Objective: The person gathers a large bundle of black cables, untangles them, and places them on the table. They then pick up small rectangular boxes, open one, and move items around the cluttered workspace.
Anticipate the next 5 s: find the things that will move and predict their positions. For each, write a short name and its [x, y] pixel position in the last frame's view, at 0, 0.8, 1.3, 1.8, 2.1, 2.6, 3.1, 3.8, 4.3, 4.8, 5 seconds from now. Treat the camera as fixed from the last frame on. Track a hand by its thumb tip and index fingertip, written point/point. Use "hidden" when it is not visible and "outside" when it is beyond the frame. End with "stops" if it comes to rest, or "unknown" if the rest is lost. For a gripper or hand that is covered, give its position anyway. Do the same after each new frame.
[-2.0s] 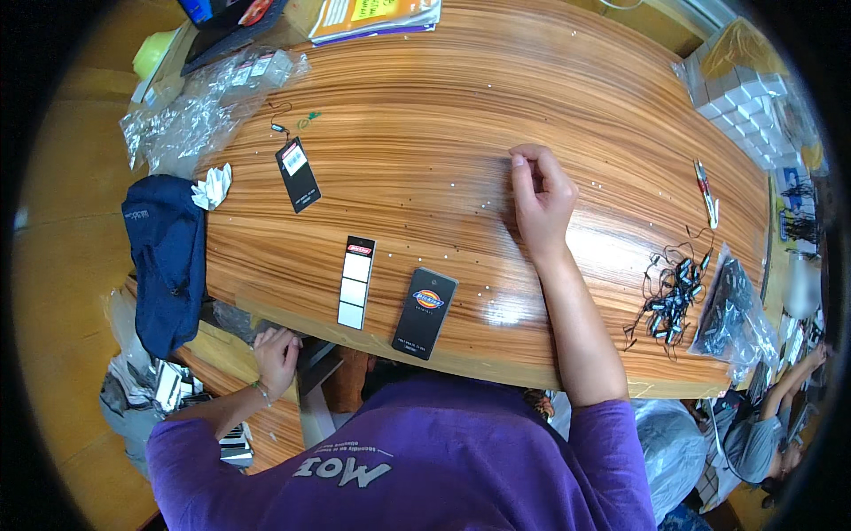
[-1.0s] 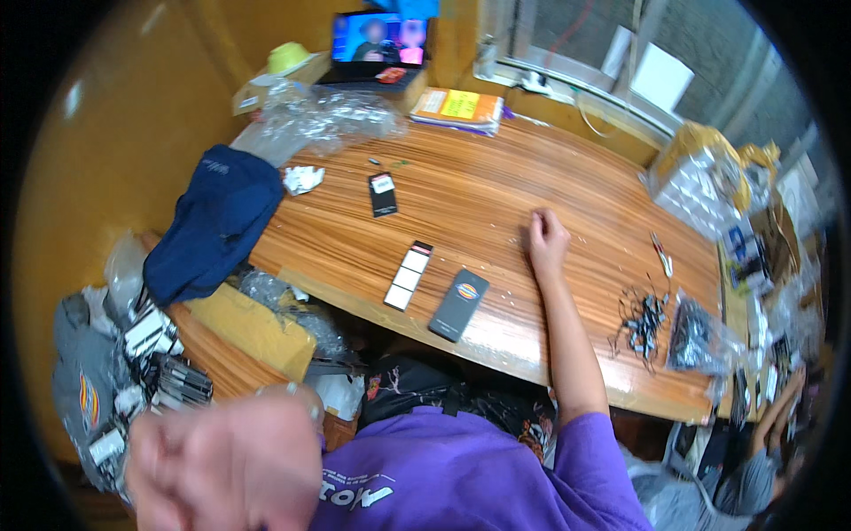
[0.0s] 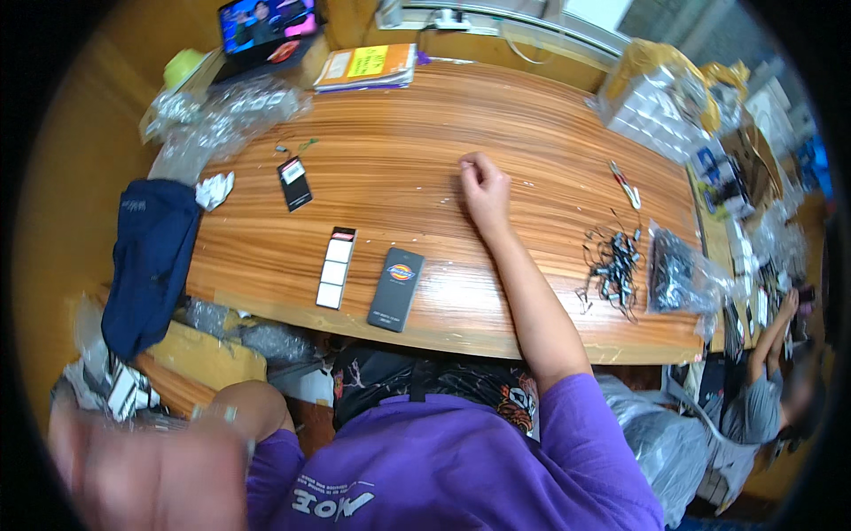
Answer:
stack of narrow white label tags with red header: [335, 267] [308, 260] [264, 267] [376, 363] [387, 340] [389, 340] [392, 342] [395, 341] [252, 282] [142, 255] [143, 265]
black hang tag with barcode label and cord: [294, 183] [294, 183] [294, 183] [294, 183] [294, 183] [294, 183] [295, 182] [185, 192] [178, 274] [176, 238] [179, 256]
small green band: [307, 145] [307, 145] [307, 145] [307, 145] [299, 135] [312, 122] [326, 107] stops
left hand: [169, 514]/[105, 420] [306, 282]/[297, 260] [291, 270]/[292, 254] [384, 385]/[390, 390] [398, 357]/[401, 371] [398, 359]/[405, 372] [399, 359]/[406, 373] [404, 360]/[410, 367] [232, 276]/[292, 248] [151, 244]/[160, 236] [154, 254]/[165, 252]
right hand: [462, 163]/[461, 164] [472, 162]/[470, 165] [473, 163]/[471, 167] [422, 139]/[421, 137] [320, 138]/[316, 130] [362, 93]/[363, 88] [313, 163]/[327, 139] [245, 143]/[237, 129] [263, 248]/[237, 236] [227, 255]/[221, 255] [213, 277]/[208, 275]

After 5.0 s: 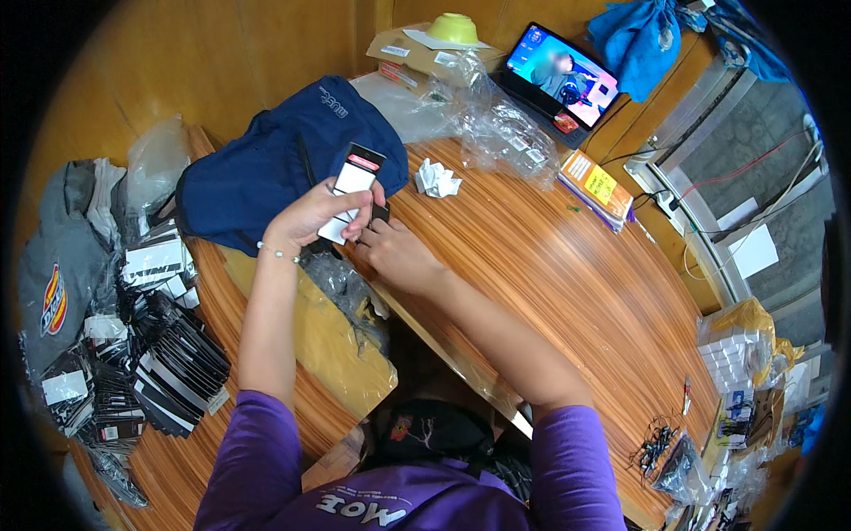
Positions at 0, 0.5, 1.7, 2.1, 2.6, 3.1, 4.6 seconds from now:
stack of narrow white label tags with red header: [350, 192] [368, 198] [415, 236] [423, 244] [430, 248] [397, 215] [420, 230]
black hang tag with barcode label and cord: [379, 215] [475, 223] [459, 175] [532, 226] [526, 194] [519, 256] [458, 312]
left hand: [374, 195]/[379, 202] [386, 195]/[389, 209] [427, 225]/[434, 236] [435, 239]/[434, 254] [438, 245]/[435, 262] [384, 216]/[393, 241] [421, 214]/[424, 237]
right hand: [377, 257]/[371, 249] [467, 261]/[460, 253] [459, 195]/[455, 193] [512, 242]/[514, 242] [505, 211]/[505, 210] [503, 295]/[504, 290] [471, 365]/[476, 322]

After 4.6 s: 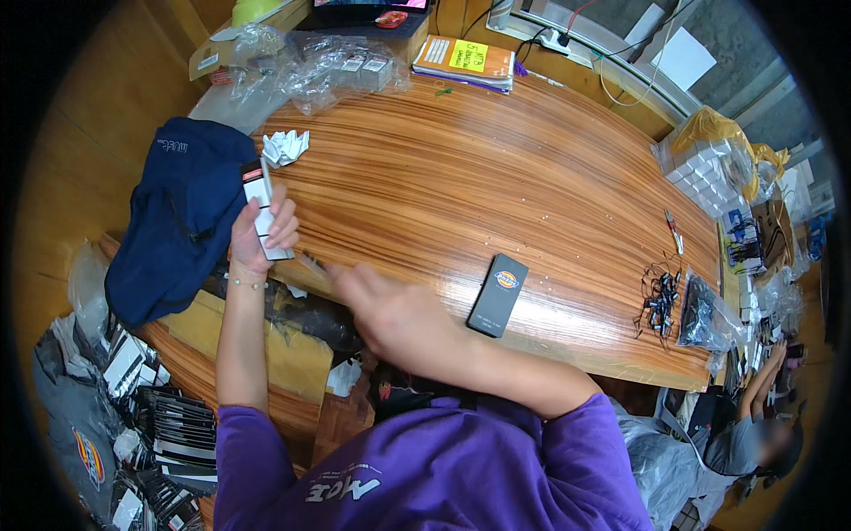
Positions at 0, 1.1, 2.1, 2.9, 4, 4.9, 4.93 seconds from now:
stack of narrow white label tags with red header: [266, 210] [251, 205] [260, 200] [451, 326] [348, 249] [376, 256] [374, 256]
stack of dark Dickies logo tags: [497, 295] [497, 295] [497, 295] [509, 301] [453, 313] [401, 249] [403, 248]
black hang tag with barcode label and cord: [319, 268] [364, 172] [353, 124] stops
left hand: [256, 197]/[275, 213] [257, 182]/[257, 173] [234, 185]/[270, 180] [472, 338]/[476, 309] [362, 234]/[361, 224] [403, 250]/[401, 237] [402, 249]/[399, 235]
right hand: [367, 311]/[340, 268] [365, 164]/[361, 170] [495, 209]/[491, 194] [509, 327]/[530, 302] [485, 345]/[456, 303] [448, 240]/[449, 217] [459, 237]/[459, 218]

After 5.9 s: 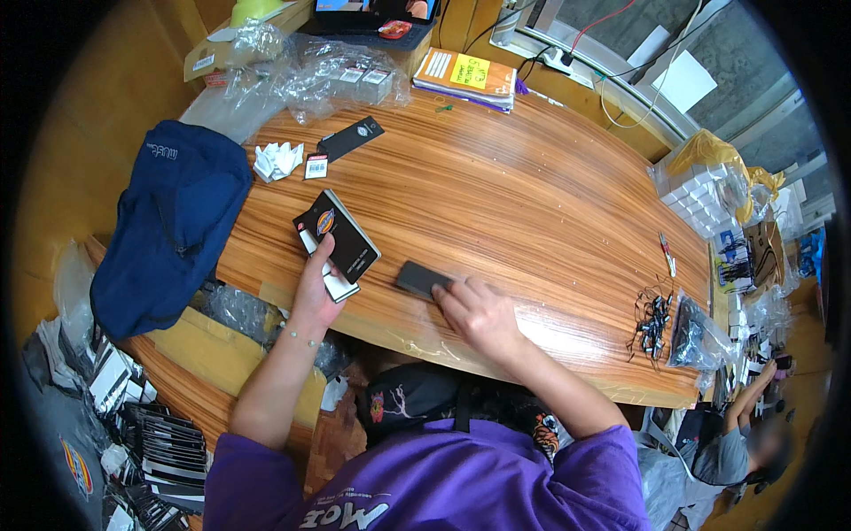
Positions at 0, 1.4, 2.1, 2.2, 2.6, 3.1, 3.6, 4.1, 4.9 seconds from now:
single dark Dickies logo tag: [428, 283] [404, 118] [394, 139] [391, 140] [535, 115] [499, 157] [533, 131] [544, 117] [525, 116]
right hand: [460, 297]/[453, 284] [431, 117]/[419, 111] [421, 125]/[410, 124] [416, 125]/[406, 125] [552, 128]/[547, 123] [522, 173]/[519, 165] [557, 139]/[551, 133] [557, 124]/[556, 120] [532, 118]/[538, 113]

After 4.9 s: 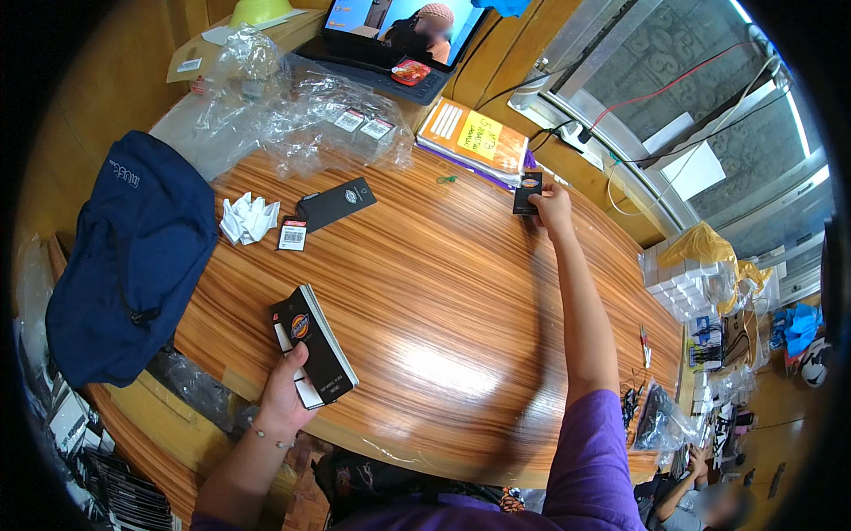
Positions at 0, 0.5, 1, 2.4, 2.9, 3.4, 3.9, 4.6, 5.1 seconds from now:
stack of narrow white label tags with red header: [294, 362] [294, 362] [289, 366] [280, 358] [281, 357] [285, 351] [293, 377] [282, 351] [276, 357]
stack of dark Dickies logo tags: [315, 345] [315, 345] [311, 348] [290, 354] [292, 354] [292, 349] [296, 339] [289, 347] [282, 353]
single dark Dickies logo tag: [528, 192] [533, 182] [568, 199] [570, 193] [582, 190] [589, 348] [472, 496] [542, 336] [622, 219]
left hand: [298, 344]/[317, 330] [295, 343]/[315, 330] [287, 345]/[307, 333] [269, 352]/[284, 332] [271, 352]/[288, 334] [271, 347]/[288, 325] [281, 339]/[303, 317] [269, 346]/[288, 321] [264, 352]/[273, 333]
right hand: [535, 196]/[541, 190] [542, 183]/[547, 172] [571, 194]/[573, 189] [585, 200]/[583, 196] [592, 204]/[589, 199] [600, 372]/[602, 356] [495, 503]/[484, 496] [561, 354]/[559, 340] [626, 237]/[627, 233]

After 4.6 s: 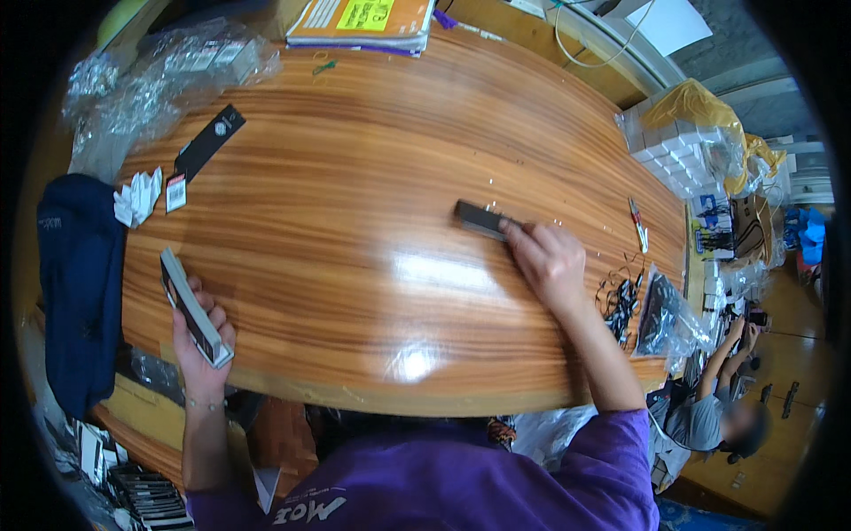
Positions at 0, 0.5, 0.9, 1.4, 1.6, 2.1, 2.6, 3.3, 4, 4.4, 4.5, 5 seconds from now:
stack of narrow white label tags with red header: [190, 312] [189, 319] [188, 326] [187, 318] [180, 317] [178, 312] [182, 317] [168, 324] [176, 313] [175, 313] [174, 315] [177, 319]
stack of dark Dickies logo tags: [195, 305] [194, 314] [191, 322] [192, 315] [185, 314] [184, 308] [188, 314] [173, 321] [181, 310] stops
single dark Dickies logo tag: [488, 222] [585, 74] [471, 179] [605, 91] [640, 242] [557, 349] [575, 130] [653, 216] [670, 227] [635, 257] [623, 223] [652, 210]
red and blue thread snips: [638, 226] [638, 226] [638, 226] [638, 226] [638, 226] [638, 226] [638, 226] [638, 226] [658, 224] [664, 208] stops
left hand: [172, 313]/[191, 280] [174, 320]/[185, 296] [172, 328]/[182, 305] [172, 317]/[184, 292] [170, 315]/[181, 290] [167, 309]/[180, 281] [169, 316]/[180, 289] [160, 321]/[169, 298] [163, 309]/[175, 285] stops
right hand: [519, 243]/[511, 225] [594, 94]/[594, 89] [503, 193]/[494, 176] [620, 114]/[622, 110] [648, 254]/[652, 244] [575, 367]/[578, 349] [597, 148]/[594, 141] [656, 226]/[660, 226] [667, 234]/[671, 239] [649, 259]/[647, 250] [640, 232]/[638, 222] [662, 208]/[660, 201]

